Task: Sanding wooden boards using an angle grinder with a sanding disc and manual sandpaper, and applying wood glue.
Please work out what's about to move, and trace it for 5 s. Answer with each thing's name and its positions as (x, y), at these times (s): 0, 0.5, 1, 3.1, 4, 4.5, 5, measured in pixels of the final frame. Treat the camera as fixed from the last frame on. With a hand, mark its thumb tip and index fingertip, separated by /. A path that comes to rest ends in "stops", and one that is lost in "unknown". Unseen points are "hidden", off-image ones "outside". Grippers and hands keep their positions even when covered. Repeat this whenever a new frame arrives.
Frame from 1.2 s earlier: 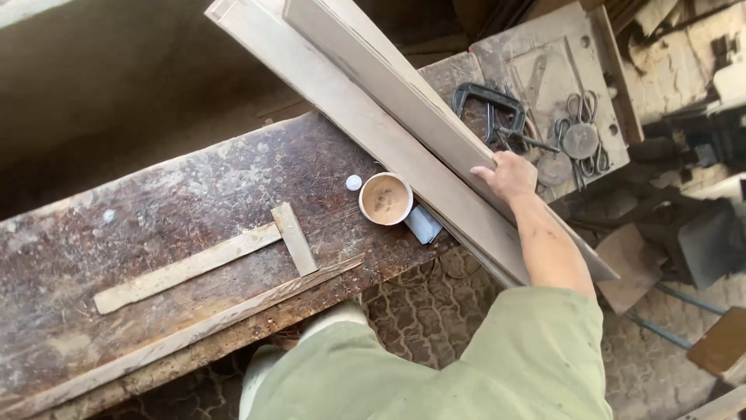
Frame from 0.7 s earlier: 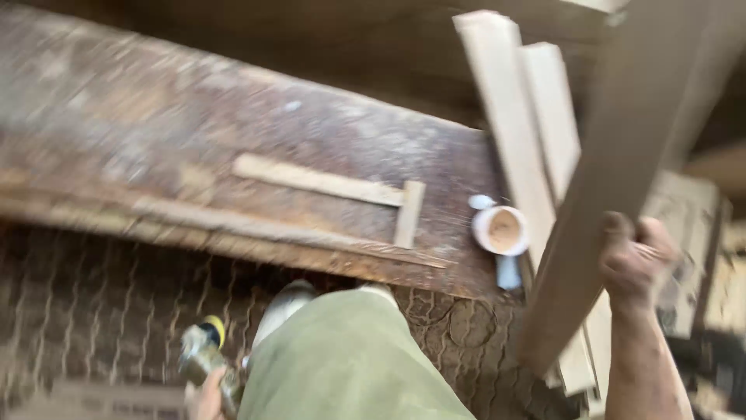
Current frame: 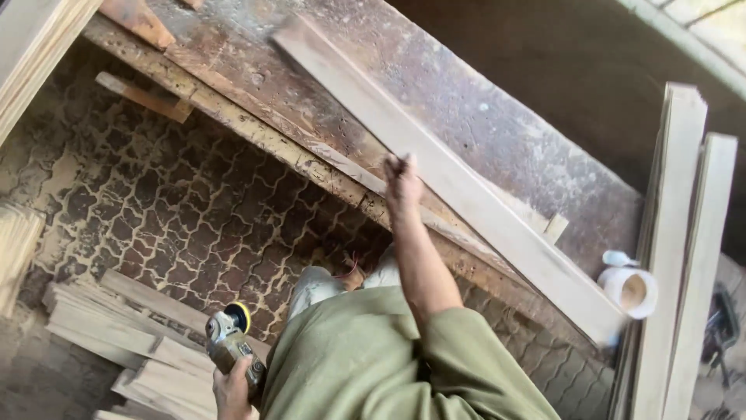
long pale wooden board: (449, 187) (340, 143) (322, 164) (335, 169) stops
angle grinder with sanding disc: (233, 346) (246, 299) (260, 252) (227, 106) (349, 153) (403, 174) hidden
small white glue bottle: (617, 259) (617, 259) (617, 259) (617, 259) (619, 273) (556, 278) (513, 285)
right hand: (414, 157)/(405, 158) (312, 169)/(319, 158) (382, 169)/(379, 150) (203, 144)/(205, 142) (634, 274)/(651, 280) (592, 284)/(589, 289) (547, 288)/(541, 280)

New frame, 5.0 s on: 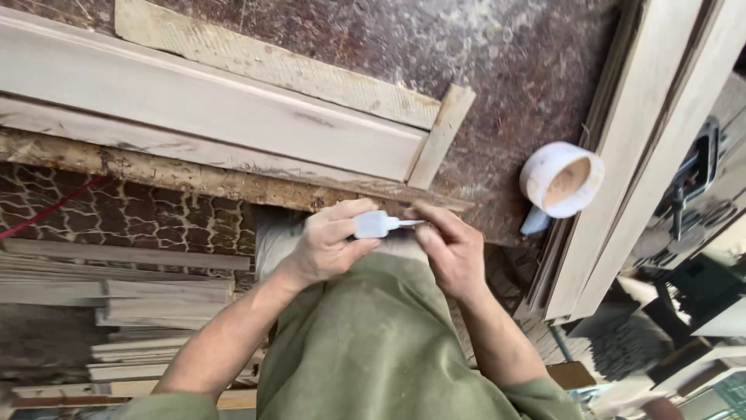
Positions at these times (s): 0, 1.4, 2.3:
small white glue bottle: (377, 224) (247, 150) (230, 177)
left hand: (383, 241)/(377, 228) (283, 156)/(276, 157) (242, 183)/(219, 178)
right hand: (416, 228)/(410, 215) (563, 174)/(561, 181) (320, 132)/(325, 134)

